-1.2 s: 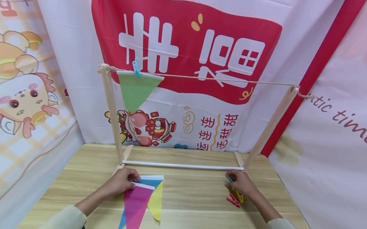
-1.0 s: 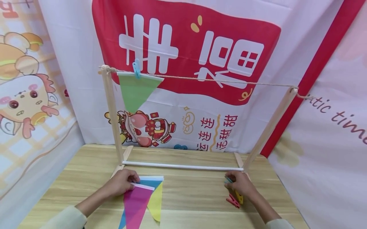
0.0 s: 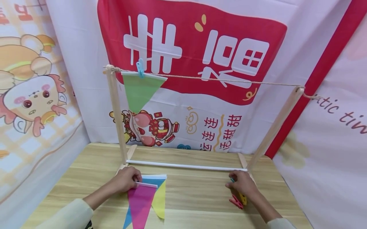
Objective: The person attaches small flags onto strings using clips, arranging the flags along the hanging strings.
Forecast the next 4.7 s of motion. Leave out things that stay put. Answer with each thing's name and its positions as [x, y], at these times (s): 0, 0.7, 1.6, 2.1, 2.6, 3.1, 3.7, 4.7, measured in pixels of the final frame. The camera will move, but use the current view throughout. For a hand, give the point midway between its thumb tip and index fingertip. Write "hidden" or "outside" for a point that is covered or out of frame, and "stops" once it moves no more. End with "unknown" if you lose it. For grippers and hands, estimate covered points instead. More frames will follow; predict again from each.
pink triangular flag: [140, 202] [140, 200] [142, 196] [145, 191] [147, 189] [151, 182] [156, 168] [162, 154]
light blue clothespin: [232, 180] [230, 180] [226, 176] [225, 174] [225, 173] [227, 164] [229, 155] [228, 142]
left hand: [136, 185] [135, 182] [140, 180] [145, 175] [144, 172] [147, 166] [150, 153] [153, 139]
right hand: [224, 180] [223, 181] [221, 175] [219, 174] [220, 174] [220, 164] [222, 156] [219, 144]

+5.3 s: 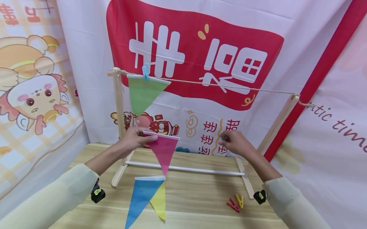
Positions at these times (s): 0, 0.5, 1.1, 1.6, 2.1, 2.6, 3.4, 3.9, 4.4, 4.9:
pink triangular flag: [163, 148] [163, 145] [167, 140] [169, 136] [171, 131] [173, 125] [179, 120] [183, 114] [188, 112] [189, 107]
light blue clothespin: [223, 140] [221, 136] [222, 132] [219, 127] [218, 123] [217, 118] [218, 101] [216, 95] [215, 90] [212, 82]
left hand: [154, 136] [154, 132] [157, 126] [158, 123] [160, 117] [162, 110] [168, 102] [171, 98] [175, 95] [176, 90]
right hand: [215, 140] [213, 137] [214, 130] [211, 125] [210, 120] [208, 114] [210, 97] [210, 90] [209, 84] [206, 75]

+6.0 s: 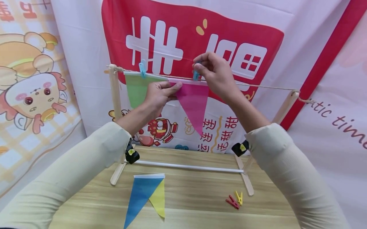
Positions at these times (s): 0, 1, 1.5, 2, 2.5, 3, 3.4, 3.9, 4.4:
light blue clothespin: [196, 73] [191, 78] stops
left hand: [178, 82] [178, 81] [178, 81] [178, 84] [177, 86] [175, 89] [173, 91] [172, 94] [172, 96]
right hand: [191, 64] [186, 67] [186, 69] [187, 70] [190, 70] [195, 70] [193, 76] [192, 86] [197, 94]

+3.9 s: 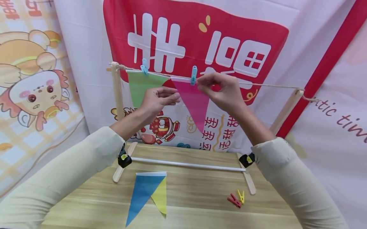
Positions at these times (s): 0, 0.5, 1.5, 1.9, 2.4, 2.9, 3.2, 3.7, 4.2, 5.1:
left hand: [174, 92] [174, 94] [174, 111] [176, 113] [176, 117] [174, 124] [174, 126] [170, 131] [167, 135] [161, 143]
right hand: [195, 84] [199, 92] [205, 106] [205, 109] [205, 119] [206, 126] [205, 129] [209, 135] [213, 140] [215, 153]

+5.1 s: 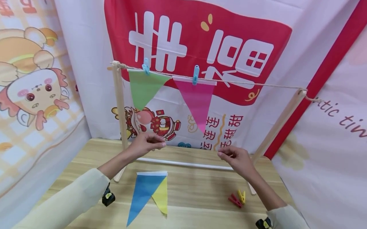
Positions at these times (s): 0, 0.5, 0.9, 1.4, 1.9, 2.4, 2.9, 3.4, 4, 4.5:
left hand: [163, 143] [157, 148] [155, 151] [154, 154] [154, 157] [153, 162] [150, 166] [149, 168] [148, 171] [145, 173]
right hand: [216, 152] [217, 158] [218, 161] [220, 165] [222, 168] [223, 172] [224, 176] [227, 185] [231, 194] [229, 195]

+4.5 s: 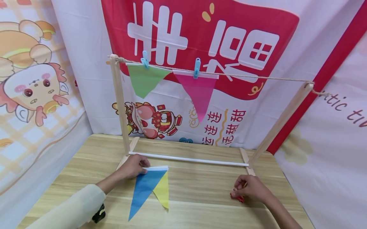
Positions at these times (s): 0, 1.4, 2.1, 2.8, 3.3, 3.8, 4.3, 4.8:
blue triangular flag: [146, 183] [145, 182] [144, 181] [147, 179] [147, 178] [145, 176] [146, 171] [150, 165]
red clothespin: [237, 196] [234, 191] [231, 186] [229, 183] [228, 184] [228, 183] [229, 180] [230, 176]
left hand: [146, 169] [146, 170] [146, 167] [150, 163] [149, 164] [150, 163] [151, 158] [153, 151]
right hand: [231, 191] [225, 185] [223, 179] [222, 176] [221, 176] [222, 175] [222, 172] [223, 169]

